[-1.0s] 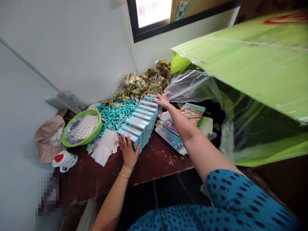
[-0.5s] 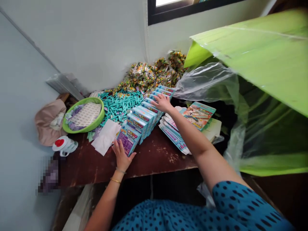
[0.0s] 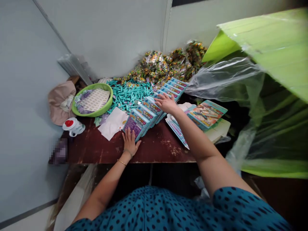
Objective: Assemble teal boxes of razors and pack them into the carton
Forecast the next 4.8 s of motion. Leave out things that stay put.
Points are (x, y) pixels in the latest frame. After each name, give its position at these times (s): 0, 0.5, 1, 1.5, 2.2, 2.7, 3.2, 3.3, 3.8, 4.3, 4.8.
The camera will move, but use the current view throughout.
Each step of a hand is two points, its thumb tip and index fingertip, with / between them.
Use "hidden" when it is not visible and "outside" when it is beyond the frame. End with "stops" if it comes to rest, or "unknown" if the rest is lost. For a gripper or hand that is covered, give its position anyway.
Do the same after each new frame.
teal razor box with purple back: (134, 125) (136, 126) (131, 133) (120, 141) (120, 141) (120, 141) (120, 141) (120, 141) (120, 141) (114, 149) (128, 133)
teal razor box with purple back: (151, 109) (149, 107) (147, 111) (140, 119) (172, 107) (167, 104) (155, 110) (154, 113) (150, 115) stops
pair of teal razor boxes: (143, 117) (143, 118) (142, 122) (136, 130) (146, 127) (142, 126) stops
left hand: (139, 140)/(134, 130) (140, 120)/(137, 109) (140, 121)/(142, 112) (133, 128)/(133, 124) (153, 118)/(149, 115) (151, 113)/(145, 117) (147, 111)/(144, 114) (147, 107)/(147, 108) (134, 109)/(136, 104) (112, 144)/(108, 140) (127, 128)/(125, 122)
right hand: (156, 101)/(154, 100) (151, 109)/(148, 105) (149, 119)/(152, 111) (149, 126)/(149, 121) (163, 118)/(164, 113) (157, 118)/(160, 114) (150, 121)/(154, 117) (148, 123)/(152, 119) (156, 130)/(162, 121) (129, 155)/(130, 150) (140, 138)/(145, 127)

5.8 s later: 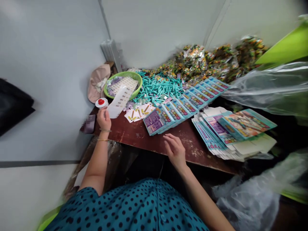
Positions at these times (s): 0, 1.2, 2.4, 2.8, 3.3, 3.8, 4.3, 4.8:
white sticker sheet: (119, 101) (179, 119) (182, 177) (184, 169) (173, 175) (174, 178) (172, 175) (155, 160)
left hand: (107, 110)/(109, 109) (131, 109)/(129, 107) (173, 151)/(170, 149) (173, 152)/(172, 149) (171, 154)/(171, 153) (172, 157)/(172, 157) (170, 153)/(168, 156) (148, 137)/(149, 139)
right hand: (166, 141)/(162, 136) (199, 114)/(198, 112) (178, 153)/(175, 155) (176, 155)/(174, 156) (174, 156)/(173, 157) (173, 159)/(174, 160) (172, 156)/(171, 153) (167, 129)/(167, 131)

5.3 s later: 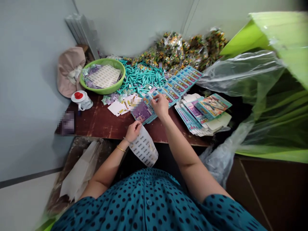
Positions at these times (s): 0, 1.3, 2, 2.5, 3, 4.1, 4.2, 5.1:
white sticker sheet: (143, 147) (147, 144) (151, 145) (152, 145) (148, 148) (143, 148) (142, 147) (150, 138)
left hand: (141, 125)/(142, 126) (131, 133)/(131, 131) (134, 138)/(133, 140) (147, 139)/(141, 132) (154, 141)/(148, 144) (149, 137)/(141, 141) (147, 136)/(140, 140) (147, 132)/(144, 132)
right hand: (153, 100)/(153, 99) (165, 143)/(162, 138) (169, 140)/(168, 141) (166, 141)/(163, 144) (168, 137)/(165, 133) (160, 96)/(162, 84) (161, 96)/(165, 83) (154, 134)/(156, 136)

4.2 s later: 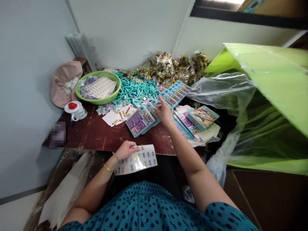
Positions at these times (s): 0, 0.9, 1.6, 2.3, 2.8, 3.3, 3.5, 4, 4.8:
white sticker sheet: (136, 160) (144, 150) (148, 158) (148, 154) (145, 154) (147, 152) (148, 149) (162, 155) (158, 159)
left hand: (142, 149)/(135, 152) (141, 144)/(138, 144) (149, 145)/(144, 148) (148, 143)/(142, 148) (144, 143)/(140, 148) (147, 143)/(143, 147) (149, 139)/(149, 138) (130, 125)/(145, 123) (151, 154)/(151, 155)
right hand: (155, 108)/(158, 96) (149, 146)/(151, 148) (163, 157)/(160, 156) (169, 121)/(169, 110) (172, 96)/(175, 88) (167, 101)/(169, 92) (151, 146)/(149, 144) (164, 146)/(159, 138) (175, 109)/(174, 111)

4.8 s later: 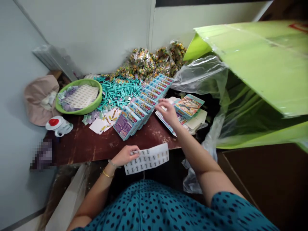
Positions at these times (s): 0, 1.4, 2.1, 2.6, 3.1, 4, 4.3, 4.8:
white sticker sheet: (147, 158) (151, 156) (163, 156) (161, 154) (160, 153) (138, 159) (140, 156) (143, 156)
left hand: (140, 155)/(140, 156) (149, 151)/(148, 151) (156, 144)/(152, 143) (159, 148)/(158, 146) (155, 143)/(152, 143) (121, 148)/(122, 150) (123, 146)/(123, 148) (128, 147)/(126, 148)
right hand: (154, 106)/(155, 108) (156, 149)/(153, 148) (172, 149)/(168, 146) (172, 150)/(173, 135) (169, 147)/(172, 136) (159, 83)/(164, 71) (167, 73)/(168, 69) (163, 80)/(162, 75)

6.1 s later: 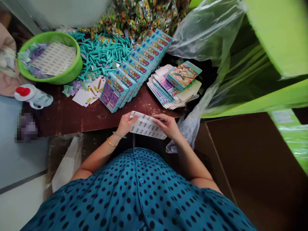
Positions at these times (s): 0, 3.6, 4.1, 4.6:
white sticker sheet: (147, 126) hidden (54, 57) (54, 57)
right hand: (153, 119)/(150, 117) (158, 123)/(155, 120) (168, 44)/(167, 45) unknown

